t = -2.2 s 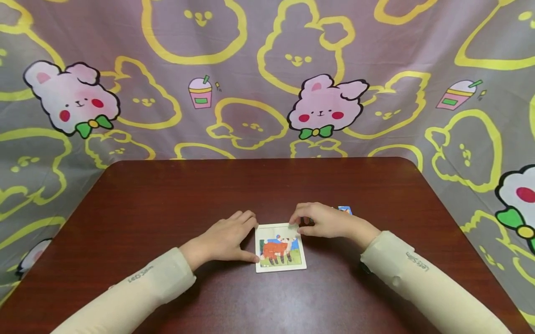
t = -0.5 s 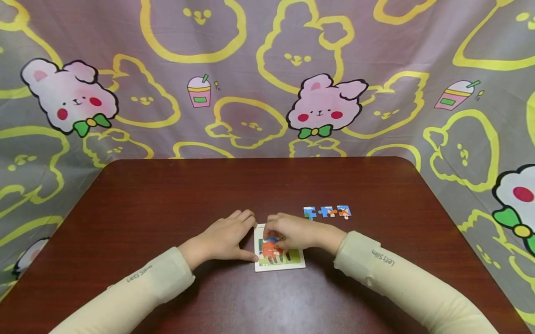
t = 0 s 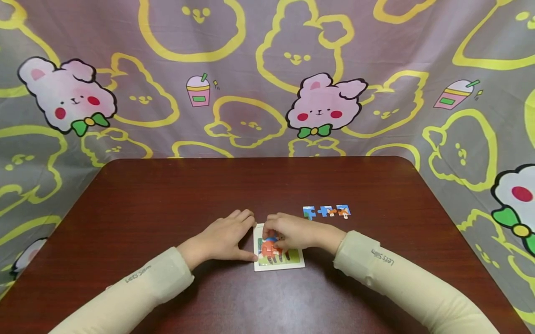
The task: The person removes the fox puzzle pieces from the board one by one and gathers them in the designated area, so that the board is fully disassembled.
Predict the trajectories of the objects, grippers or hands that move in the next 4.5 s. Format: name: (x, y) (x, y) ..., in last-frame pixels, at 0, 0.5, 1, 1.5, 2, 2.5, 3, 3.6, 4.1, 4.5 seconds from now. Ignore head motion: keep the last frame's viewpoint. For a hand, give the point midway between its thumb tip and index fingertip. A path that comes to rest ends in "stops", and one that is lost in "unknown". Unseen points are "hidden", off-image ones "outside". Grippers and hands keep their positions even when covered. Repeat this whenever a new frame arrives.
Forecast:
orange and dark green puzzle piece: (266, 246) (266, 246) (266, 245) (266, 246) (268, 244) (279, 241) (291, 237) (307, 231) (313, 231) (315, 231)
right hand: (269, 245) (269, 245) (269, 244) (268, 244) (271, 242) (280, 238) (294, 234) (311, 228) (318, 227) (320, 227)

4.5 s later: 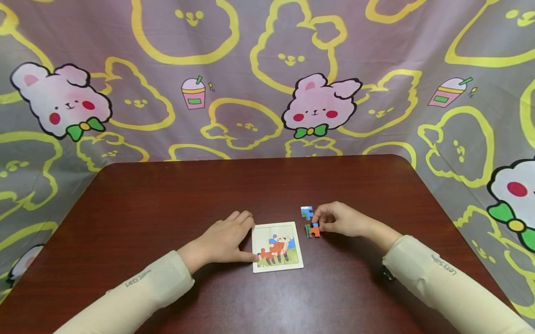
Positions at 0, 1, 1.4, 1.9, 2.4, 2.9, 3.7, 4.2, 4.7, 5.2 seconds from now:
orange and blue fox body puzzle piece: (277, 246) (277, 246) (277, 246) (277, 246) (276, 245) (276, 244) (277, 242) (283, 241) (293, 239) (308, 233)
right hand: (318, 227) (299, 227) (280, 237) (277, 241) (278, 241) (276, 240) (276, 238) (282, 235) (292, 232) (308, 227)

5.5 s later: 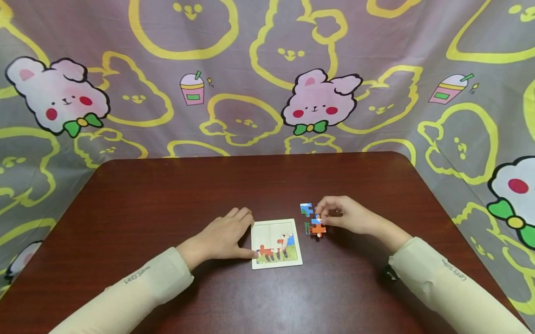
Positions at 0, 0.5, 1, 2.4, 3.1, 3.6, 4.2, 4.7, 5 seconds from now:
orange and blue fox body puzzle piece: (318, 227) (328, 226) (330, 225) hidden (331, 225) stops
right hand: (319, 220) (328, 219) (330, 219) (301, 231) (285, 245) (285, 245) (285, 243) stops

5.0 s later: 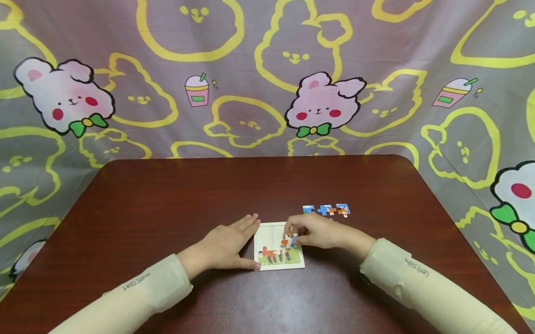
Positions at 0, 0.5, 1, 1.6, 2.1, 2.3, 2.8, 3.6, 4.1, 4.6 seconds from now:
white and blue fox face puzzle piece: (291, 240) (295, 237) (310, 225) (333, 217) (347, 218) (351, 219) (351, 223) stops
right hand: (290, 241) (295, 236) (308, 225) (332, 216) (347, 216) (350, 218) (351, 222) (351, 219) (323, 223) (289, 241)

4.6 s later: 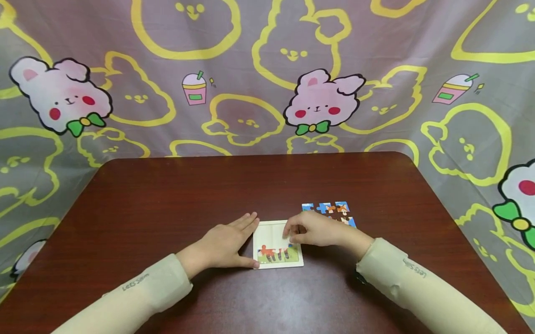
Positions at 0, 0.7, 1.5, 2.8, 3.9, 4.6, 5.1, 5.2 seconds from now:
light green puzzle piece with orange tab: (264, 256) (264, 256) (264, 256) (265, 254) (270, 250) (295, 245) (311, 242) (314, 243)
right hand: (287, 240) (268, 249) (269, 251) (265, 251) (271, 242) (296, 237) (314, 236) (317, 236)

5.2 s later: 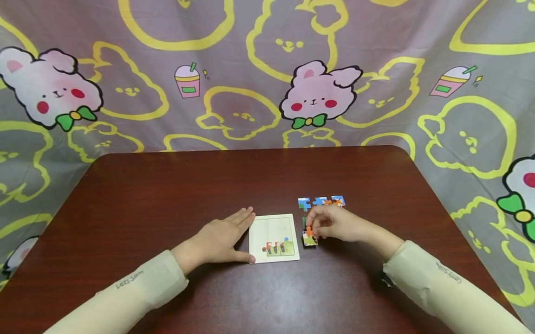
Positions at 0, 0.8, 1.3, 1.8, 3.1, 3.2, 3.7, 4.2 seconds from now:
light green puzzle piece with orange tab: (310, 238) (315, 244) stops
right hand: (313, 231) (318, 240) (319, 237) (294, 238) (279, 251) (280, 251) (278, 251) (277, 248)

